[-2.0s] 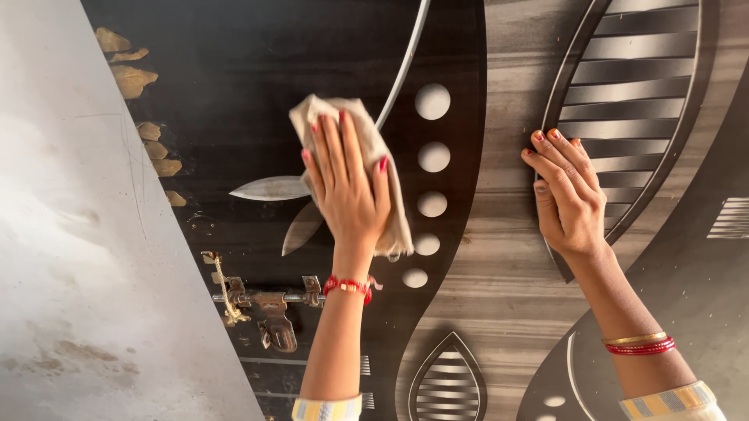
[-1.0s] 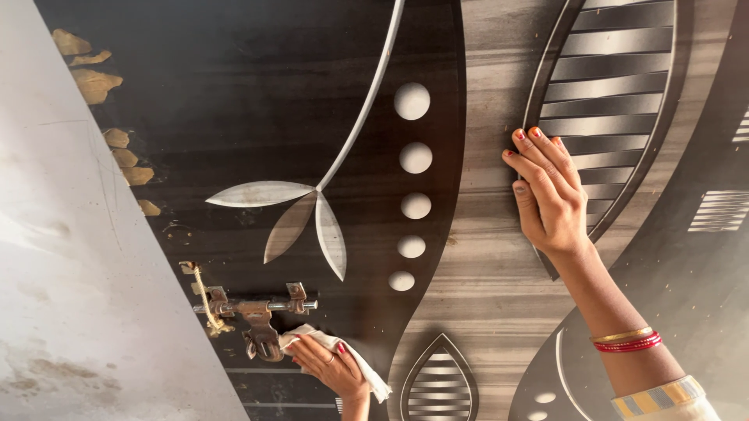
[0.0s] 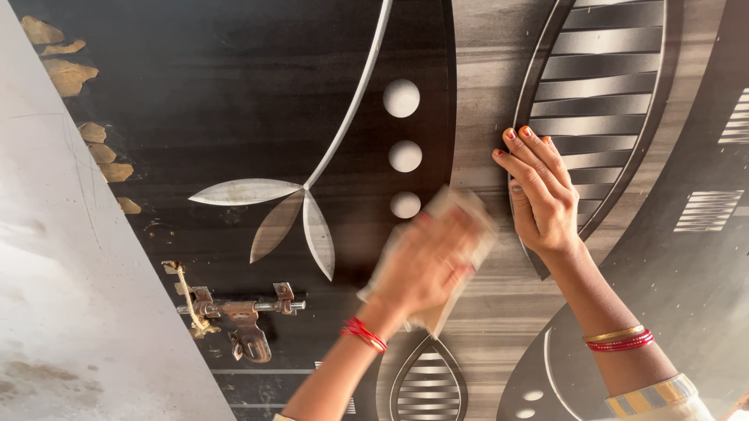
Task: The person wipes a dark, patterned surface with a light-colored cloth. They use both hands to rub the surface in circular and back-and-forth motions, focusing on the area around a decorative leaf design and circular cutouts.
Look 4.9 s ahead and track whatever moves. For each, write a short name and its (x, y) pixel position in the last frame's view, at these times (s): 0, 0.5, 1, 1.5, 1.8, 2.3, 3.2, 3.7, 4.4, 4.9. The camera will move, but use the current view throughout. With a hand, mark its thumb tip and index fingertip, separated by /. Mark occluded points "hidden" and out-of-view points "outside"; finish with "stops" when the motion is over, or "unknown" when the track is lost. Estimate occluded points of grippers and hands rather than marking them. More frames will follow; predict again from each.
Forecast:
light beige cloth: (435, 257) (234, 231) (418, 171) (472, 178) (474, 173) (525, 172) (522, 262) (499, 141) (736, 224) (638, 296)
left hand: (472, 269)/(476, 220) (245, 211)/(190, 196) (457, 154)/(422, 109) (513, 179)/(488, 129) (474, 191)/(440, 149) (407, 191)/(413, 160) (428, 198)/(431, 164) (425, 196)/(422, 165) (429, 194)/(427, 162) (435, 194)/(432, 161)
right hand: (514, 170)/(498, 151) (511, 171)/(495, 155) (525, 168)/(518, 147) (498, 199)/(496, 153) (471, 192)/(462, 138) (484, 171)/(506, 123) (502, 265)/(510, 228) (475, 142)/(481, 90) outside (637, 281)/(677, 259)

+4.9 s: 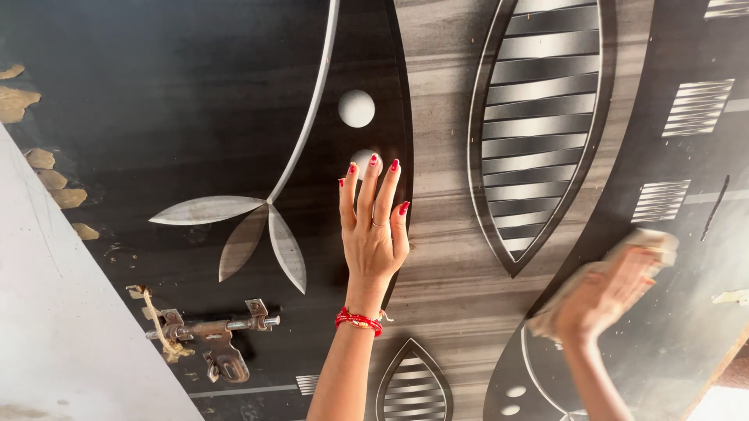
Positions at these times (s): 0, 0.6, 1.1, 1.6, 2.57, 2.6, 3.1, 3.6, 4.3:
light beige cloth: (604, 284) (463, 306) (645, 231) (438, 226) (532, 194) (527, 183) (324, 206) (340, 328) (464, 237)
left hand: (402, 199)/(395, 167) (399, 200)/(394, 169) (402, 202)/(395, 170) (395, 206)/(387, 174) (267, 224)/(254, 196) (267, 224)/(255, 196) (260, 231)/(247, 202) (262, 235)/(247, 208) (276, 230)/(261, 204)
right hand: (601, 270)/(635, 247) (448, 313)/(438, 289) (650, 217)/(694, 188) (422, 238)/(417, 199) (509, 197)/(523, 155) (504, 187)/(520, 143) (307, 225)/(289, 183) (339, 346)/(308, 334) (443, 245)/(445, 209)

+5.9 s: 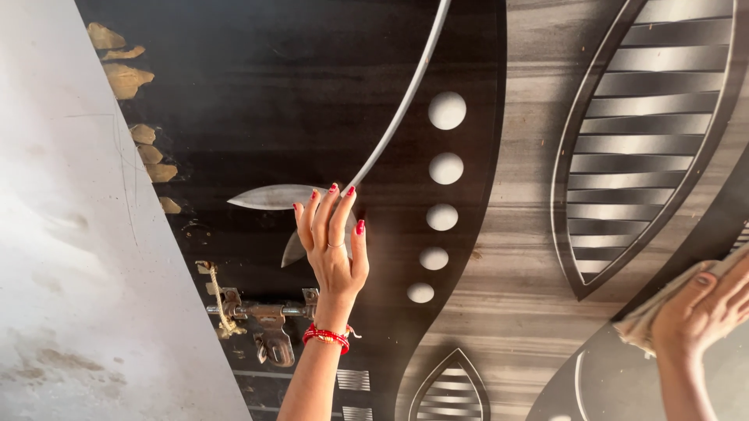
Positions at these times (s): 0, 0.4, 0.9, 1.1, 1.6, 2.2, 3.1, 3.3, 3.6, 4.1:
light beige cloth: (681, 302) (557, 259) (449, 219) (473, 216) (462, 248) (343, 278) (317, 315) (322, 317) (308, 320) (308, 320)
left hand: (359, 223)/(350, 193) (364, 223)/(357, 191) (411, 224)/(404, 181) (434, 222)/(433, 180) (437, 229)/(455, 203) (278, 255)/(281, 252) (265, 347)/(254, 311) (277, 357)/(258, 322) (372, 345)/(363, 314) (460, 286)/(461, 251)
right hand: (708, 273)/outside (531, 262)/(550, 222) (428, 226)/(426, 185) (447, 220)/(455, 179) (435, 260)/(441, 226) (364, 334)/(341, 312) (346, 386)/(328, 367) (362, 392)/(346, 373) (419, 337)/(413, 317) (477, 289)/(494, 258)

